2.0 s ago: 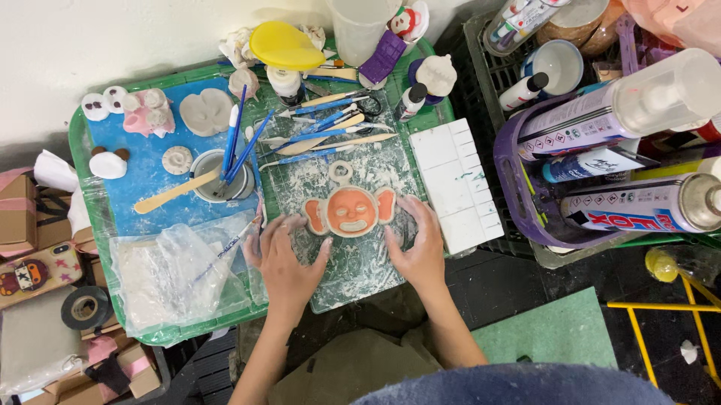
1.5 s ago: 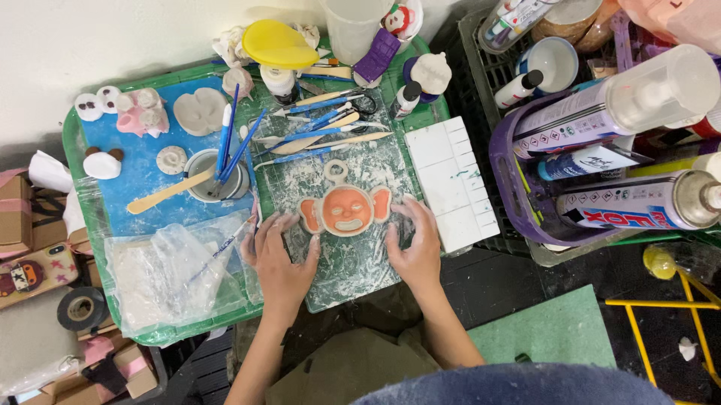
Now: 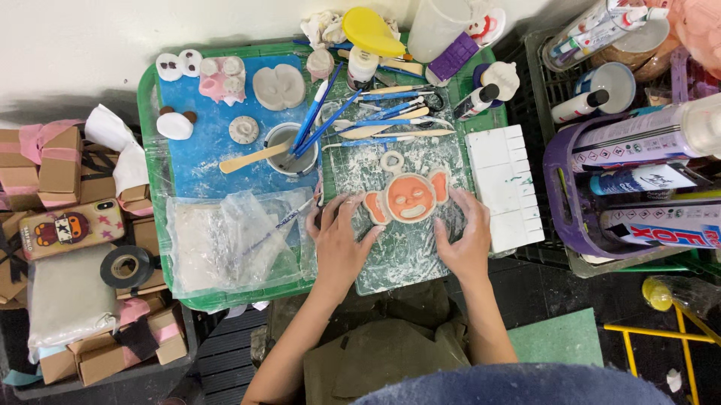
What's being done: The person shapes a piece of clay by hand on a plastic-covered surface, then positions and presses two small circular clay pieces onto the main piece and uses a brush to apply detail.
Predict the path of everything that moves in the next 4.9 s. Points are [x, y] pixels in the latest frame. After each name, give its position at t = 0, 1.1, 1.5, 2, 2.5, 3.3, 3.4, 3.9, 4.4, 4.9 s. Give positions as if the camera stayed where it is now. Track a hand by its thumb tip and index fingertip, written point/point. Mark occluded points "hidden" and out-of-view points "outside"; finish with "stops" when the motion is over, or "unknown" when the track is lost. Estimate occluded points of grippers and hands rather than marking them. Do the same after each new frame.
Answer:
left hand: [381, 228]/[358, 198] [397, 243]/[384, 214] [382, 229]/[361, 199] [381, 228]/[361, 200] [376, 227]/[359, 199] [374, 224]/[357, 201] [374, 224]/[358, 203] [370, 208]/[368, 189] [383, 170]/[385, 159] [384, 167]/[387, 158]
right hand: [437, 220]/[462, 190] [439, 214]/[464, 187] [438, 215]/[466, 185] [434, 218]/[463, 185] [440, 218]/[468, 188] [444, 217]/[462, 194] [445, 216]/[462, 195] [448, 194]/[450, 178] [410, 163]/[403, 154] [406, 168]/[401, 161]

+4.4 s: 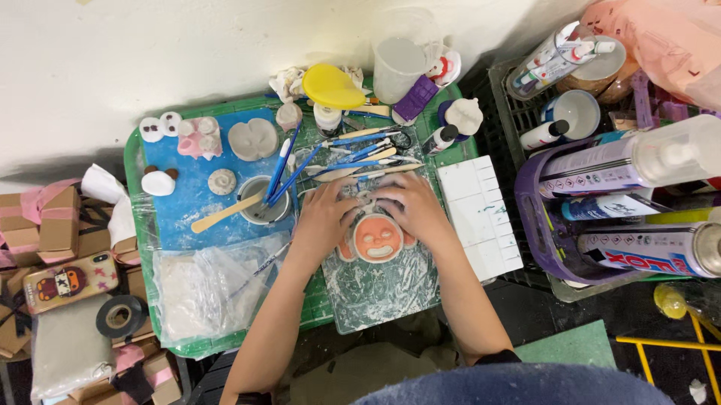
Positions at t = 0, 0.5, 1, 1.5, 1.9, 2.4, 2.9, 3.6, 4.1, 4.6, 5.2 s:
thin paintbrush with blue-purple speckled handle: [261, 268] [261, 268] [261, 268] [261, 268] [261, 268] [261, 268] [261, 268] [277, 266] [369, 312] [429, 261] [426, 254]
left hand: [356, 215]/[358, 203] [357, 212]/[359, 203] [360, 216]/[360, 204] [355, 213]/[359, 201] [353, 213]/[357, 196] [354, 219]/[356, 206] [366, 321]/[349, 278] [279, 280]/[273, 272] [357, 296]/[357, 271] [338, 270]/[307, 239] [343, 264]/[318, 236]
right hand: [382, 205]/[374, 197] [379, 210]/[373, 204] [381, 201]/[375, 198] [388, 193]/[379, 185] [380, 203]/[376, 189] [422, 185]/[419, 172] [368, 266]/[329, 248] [410, 291]/[395, 277] [363, 327]/[357, 317] [416, 263]/[424, 252] [412, 255]/[417, 243]

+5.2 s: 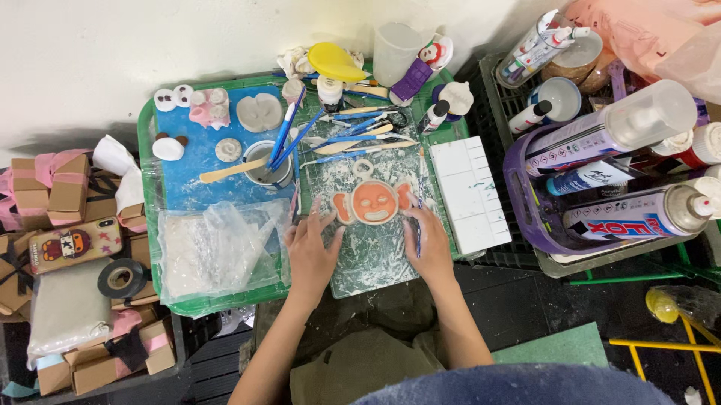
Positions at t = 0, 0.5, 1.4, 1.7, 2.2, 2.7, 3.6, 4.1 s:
thin paintbrush with blue-purple speckled handle: [418, 225] [466, 234] [409, 174] [370, 118] [479, 178] [474, 177] [458, 207] [421, 270]
small jar of grey clay slip: [293, 91] [293, 91] [293, 91] [293, 91] [293, 91] [293, 91] [186, 151] [342, 256]
left hand: [340, 231]/[317, 200] [324, 239]/[300, 206] [211, 131]/[183, 112] [211, 134]/[183, 111] [250, 104]/[244, 79] [270, 110]/[260, 64] [211, 172]/[188, 131] [353, 264]/[338, 240]
right hand: [405, 223]/[409, 211] [465, 254]/[458, 226] [384, 171]/[383, 174] [351, 113]/[348, 108] [488, 177]/[484, 178] [477, 173]/[474, 175] [453, 200]/[445, 201] [407, 261]/[400, 262]

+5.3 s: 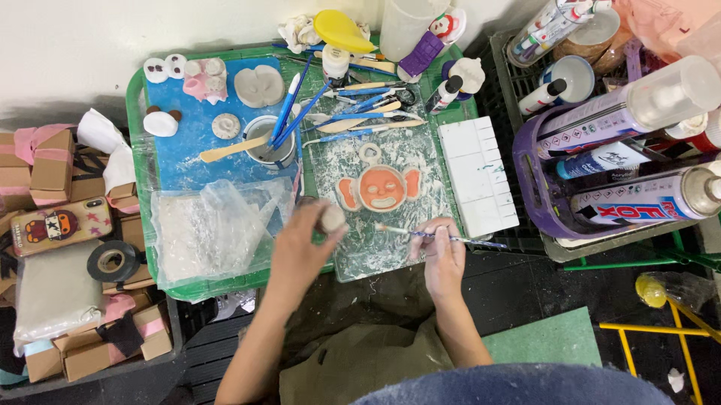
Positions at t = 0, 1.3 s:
thin paintbrush with blue-purple speckled handle: [440, 236] [408, 140]
small jar of grey clay slip: [330, 219] [334, 151]
left hand: [348, 233]/[330, 206] [342, 160]/[325, 125]
right hand: [442, 229]/[431, 235] [383, 149]/[386, 146]

